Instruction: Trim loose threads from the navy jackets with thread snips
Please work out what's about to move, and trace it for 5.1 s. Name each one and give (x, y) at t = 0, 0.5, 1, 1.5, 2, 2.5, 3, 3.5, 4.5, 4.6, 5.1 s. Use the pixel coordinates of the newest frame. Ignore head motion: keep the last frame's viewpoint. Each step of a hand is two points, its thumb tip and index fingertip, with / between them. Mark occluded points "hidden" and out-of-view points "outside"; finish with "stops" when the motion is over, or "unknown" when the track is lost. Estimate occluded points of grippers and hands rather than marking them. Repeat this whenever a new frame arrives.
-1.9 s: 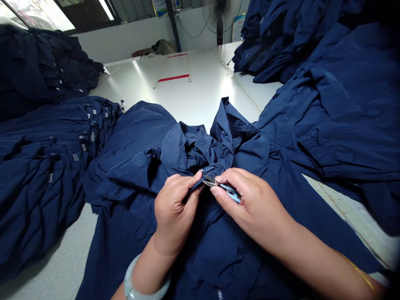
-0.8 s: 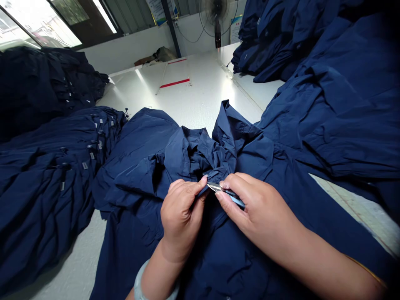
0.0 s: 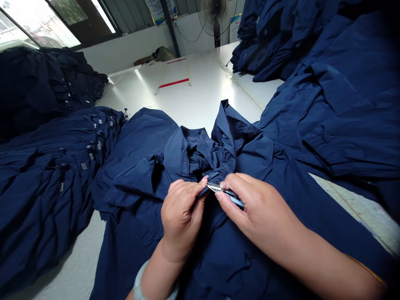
light blue thread snips: (226, 193) (225, 193) (225, 193) (225, 192) (224, 192) (225, 192) (224, 192) (224, 192) (227, 190) (234, 181) (226, 189)
left hand: (203, 194)/(211, 184) (204, 193)/(211, 183) (203, 193)/(211, 183) (204, 193)/(211, 183) (204, 191)/(210, 181) (206, 192)/(210, 182) (206, 192)/(210, 182) (206, 191)/(209, 180) (206, 189)/(205, 178) (205, 188)/(204, 177) (206, 187)/(201, 171)
right hand: (222, 193)/(223, 199) (222, 193)/(226, 202) (221, 193)/(223, 199) (221, 193)/(222, 199) (221, 192)/(221, 198) (220, 192)/(223, 197) (219, 193)/(222, 198) (220, 192)/(223, 198) (224, 187)/(226, 195) (228, 181)/(230, 187) (222, 191)/(222, 190)

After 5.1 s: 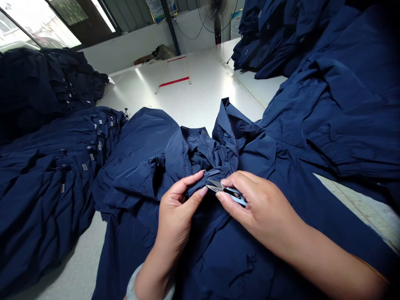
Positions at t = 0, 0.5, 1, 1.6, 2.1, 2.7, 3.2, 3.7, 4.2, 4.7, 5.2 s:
light blue thread snips: (227, 192) (228, 191) (227, 192) (235, 184) (241, 174) (241, 176) (235, 182) (228, 190) (230, 199) (222, 195) (230, 188)
left hand: (206, 189)/(201, 172) (208, 189)/(203, 174) (209, 190)/(203, 174) (207, 188)/(202, 174) (203, 185)/(201, 171) (209, 188)/(207, 176) (212, 186)/(210, 180) (196, 178)/(201, 178) (199, 180)/(201, 177) (205, 185)/(202, 174) (203, 183)/(201, 173)
right hand: (223, 194)/(223, 192) (222, 192)/(223, 195) (221, 192)/(222, 195) (227, 184)/(227, 189) (228, 179)/(228, 169) (228, 173)/(239, 187) (222, 181)/(234, 193) (221, 194)/(225, 188) (216, 200)/(215, 197) (220, 197)/(217, 197) (215, 191)/(213, 191)

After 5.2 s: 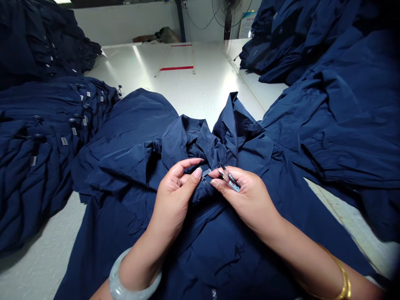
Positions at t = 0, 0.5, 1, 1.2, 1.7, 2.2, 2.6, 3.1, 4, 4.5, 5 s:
navy jacket: (203, 203) (204, 201) (203, 197) (202, 197) (202, 194) (202, 198) (202, 199) (202, 198) (201, 198) (204, 201) (204, 195)
light blue thread snips: (229, 179) (235, 172) (230, 173) (220, 183) (219, 183) (218, 183) (215, 186) (215, 183) (208, 177) (232, 171) (232, 165)
left hand: (202, 171)/(200, 161) (210, 178)/(210, 169) (198, 168)/(197, 160) (192, 166)/(189, 158) (196, 167)/(190, 156) (198, 168)/(191, 156) (196, 167)/(190, 156) (198, 168)/(192, 157) (198, 168)/(192, 157) (190, 163)/(191, 155) unknown
right hand: (213, 181)/(211, 180) (219, 171)/(221, 180) (218, 178)/(220, 172) (216, 186)/(215, 178) (216, 186)/(215, 180) (214, 186)/(217, 179) (213, 186)/(212, 171) (213, 184)/(212, 170) (215, 186)/(208, 168) (222, 174)/(223, 155) (223, 162)/(224, 167)

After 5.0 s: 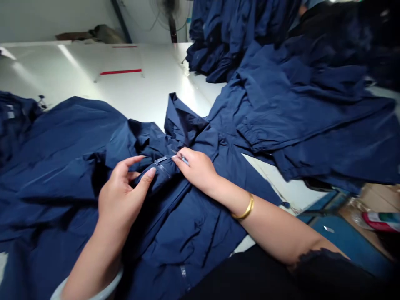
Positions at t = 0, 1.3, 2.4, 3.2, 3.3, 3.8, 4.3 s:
navy jacket: (161, 192) (157, 233) (151, 236) (154, 226) (153, 226) (156, 230) (147, 235)
light blue thread snips: (183, 158) (179, 187) (178, 229) (182, 252) (182, 251) (187, 235) (133, 162)
right hand: (173, 158)/(177, 162) (176, 191)/(166, 189) (185, 227)/(163, 229) (184, 244)/(168, 240) (182, 244)/(169, 241) (188, 231)/(176, 232) (134, 170)/(126, 162)

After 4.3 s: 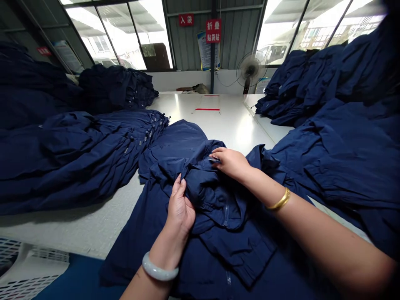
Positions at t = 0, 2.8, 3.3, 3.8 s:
navy jacket: (209, 212) hidden (198, 235) (208, 235)
light blue thread snips: (215, 160) hidden (192, 186) (189, 187)
left hand: (185, 181)/(182, 173) (164, 216)/(165, 227) (78, 298)/outside outside

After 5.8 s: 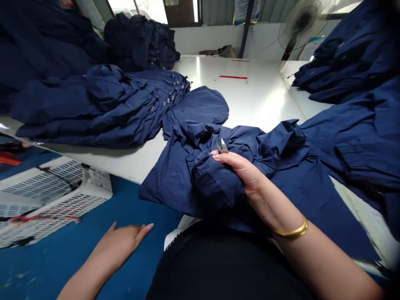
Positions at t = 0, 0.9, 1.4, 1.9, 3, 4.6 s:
navy jacket: (228, 171) (225, 175) (234, 170) (234, 171) (244, 170) (243, 157)
light blue thread snips: (223, 148) (239, 140) (275, 150) (256, 167) (311, 135) (302, 142)
left hand: (152, 225)/(152, 226) (212, 165)/(212, 157) (184, 132)/(185, 134) (192, 140)/(192, 133) (250, 148)/(254, 129) (253, 110)/(249, 108)
right hand: (214, 158)/(214, 157) (228, 151)/(227, 149) (257, 150)/(253, 149) (242, 167)/(242, 166) (296, 126)/(305, 130) (289, 144)/(293, 148)

